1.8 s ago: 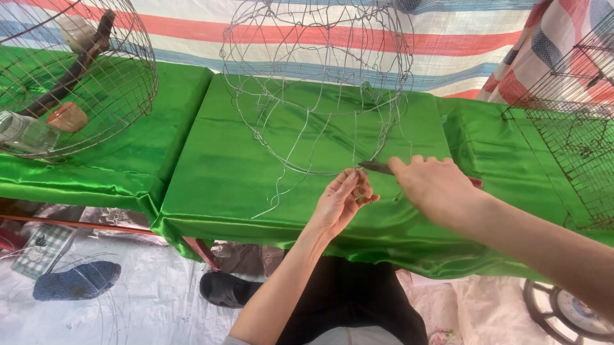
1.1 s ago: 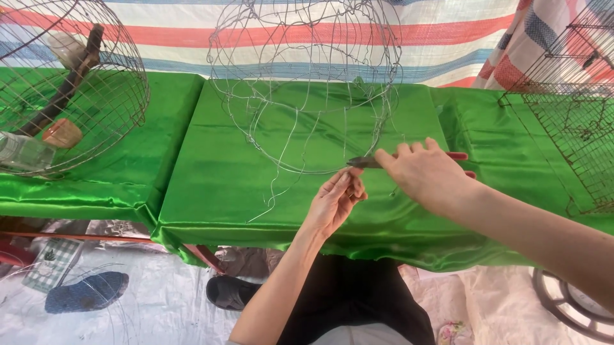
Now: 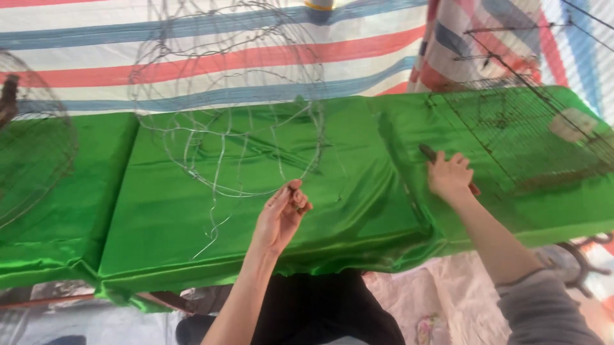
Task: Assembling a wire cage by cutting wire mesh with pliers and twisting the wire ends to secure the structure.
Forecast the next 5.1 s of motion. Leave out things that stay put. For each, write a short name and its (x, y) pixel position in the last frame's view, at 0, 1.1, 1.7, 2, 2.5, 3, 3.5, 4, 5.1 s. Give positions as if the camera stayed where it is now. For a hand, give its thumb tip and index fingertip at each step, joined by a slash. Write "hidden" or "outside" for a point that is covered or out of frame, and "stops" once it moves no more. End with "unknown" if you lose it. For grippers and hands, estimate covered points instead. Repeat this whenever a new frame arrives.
unfinished silver wire cage: (230, 91) (223, 100) (224, 93) (220, 91) (220, 90) (218, 89) (222, 86) (227, 74) (229, 71)
left hand: (287, 193)/(296, 183) (291, 186)/(304, 184) (291, 182)/(305, 185) (296, 187)/(301, 170) (302, 185)/(310, 174) (298, 185)/(306, 175) (293, 170)/(293, 156) (289, 171)/(291, 160) (284, 175)/(286, 165)
right hand: (427, 163)/(441, 161) (271, 120)/(278, 131) (270, 104)/(279, 126) (262, 94)/(276, 119) (263, 90)/(278, 114) (257, 90)/(272, 114) (255, 83)/(269, 106) (296, 81)/(290, 88) (311, 157)/(301, 161)

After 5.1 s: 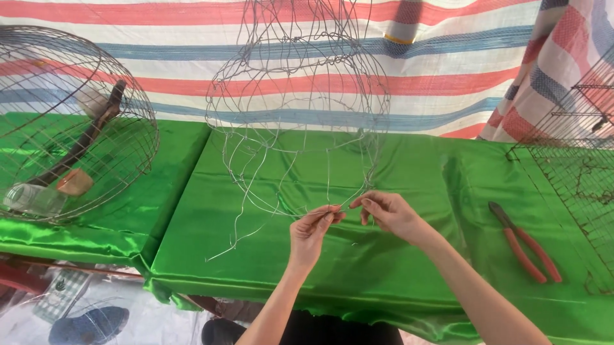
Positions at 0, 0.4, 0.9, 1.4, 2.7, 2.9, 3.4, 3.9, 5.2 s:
unfinished silver wire cage: (297, 107) (294, 108) (291, 112) (291, 112) (293, 115) (294, 114) (294, 114) (293, 120) (292, 110)
right hand: (364, 203)/(352, 205) (354, 199)/(348, 189) (343, 155)/(324, 180) (341, 136)/(332, 187) (351, 134)/(341, 193) (353, 136)/(337, 185) (355, 215)/(343, 200) (389, 205)/(378, 194) (349, 199)/(355, 196)

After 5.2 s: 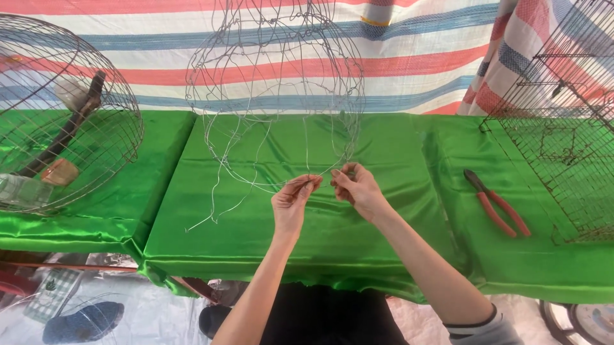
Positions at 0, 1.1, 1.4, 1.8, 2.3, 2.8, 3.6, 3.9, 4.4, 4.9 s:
right hand: (336, 172)/(342, 170) (340, 168)/(332, 171) (341, 168)/(333, 174) (337, 176)/(334, 179) (337, 177)/(333, 183) (336, 184)/(334, 181) (340, 176)/(336, 172) (340, 177)/(336, 172) (335, 169)/(333, 164) (333, 169)/(329, 165)

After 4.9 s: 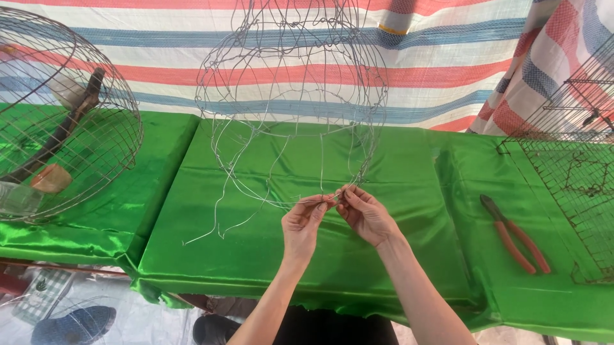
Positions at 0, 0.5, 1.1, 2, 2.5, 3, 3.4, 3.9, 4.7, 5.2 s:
unfinished silver wire cage: (292, 94) (295, 102) (296, 115) (298, 118) (300, 112) (296, 108) (290, 108) (292, 100) (305, 96) (306, 94)
left hand: (326, 204)/(326, 196) (337, 211)/(337, 203) (338, 226)/(339, 222) (338, 227)/(340, 223) (349, 215)/(351, 211) (347, 199)/(353, 190) (344, 202)/(347, 193) (338, 204)/(341, 197) (336, 208)/(337, 199) (331, 208)/(332, 199)
right hand: (348, 193)/(344, 187) (357, 195)/(352, 190) (358, 209)/(355, 204) (357, 212)/(355, 205) (366, 201)/(364, 195) (371, 184)/(371, 178) (363, 187)/(365, 181) (360, 189)/(361, 182) (354, 193)/(351, 190) (350, 193)/(350, 193)

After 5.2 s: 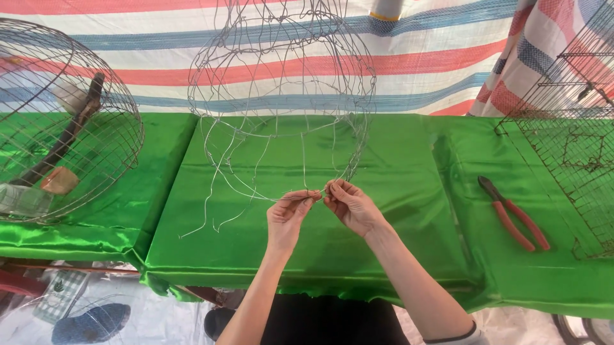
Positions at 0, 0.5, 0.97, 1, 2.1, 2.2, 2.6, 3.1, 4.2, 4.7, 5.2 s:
unfinished silver wire cage: (282, 90) (283, 85) (281, 86) (281, 86) (274, 109) (273, 110) (270, 100) stops
left hand: (312, 201)/(312, 192) (305, 195)/(305, 187) (304, 194)/(302, 185) (304, 194)/(302, 185) (302, 238)/(296, 231) (321, 235)/(318, 221) (329, 177)/(344, 175) (325, 167)/(334, 157) (322, 132)/(328, 120) stops
right hand: (334, 186)/(333, 185) (328, 181)/(327, 181) (324, 178)/(323, 178) (324, 178)/(322, 178) (346, 206)/(338, 200) (345, 205)/(337, 198) (340, 193)/(329, 191) (336, 201)/(328, 202) (339, 204)/(326, 208) (342, 210)/(331, 206) (348, 203)/(342, 201)

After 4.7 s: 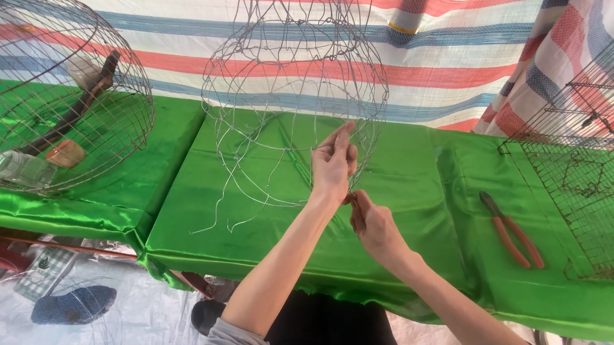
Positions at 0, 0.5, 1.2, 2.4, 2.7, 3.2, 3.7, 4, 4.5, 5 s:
red-handled cutting pliers: (506, 227) (506, 227) (506, 227) (520, 226) (510, 210) (374, 238) (373, 236) (371, 235) stops
left hand: (346, 132)/(353, 122) (343, 133)/(354, 121) (345, 137)/(357, 126) (328, 125)/(339, 116) (329, 123)/(340, 114) stops
right hand: (355, 210)/(344, 205) (361, 205)/(355, 202) (407, 197)/(398, 179) (503, 217)/(508, 220) (502, 212)/(491, 208) (369, 234)/(346, 231) (365, 226)/(341, 230) (362, 227)/(341, 230) (360, 230)/(349, 238) (359, 228)/(337, 229)

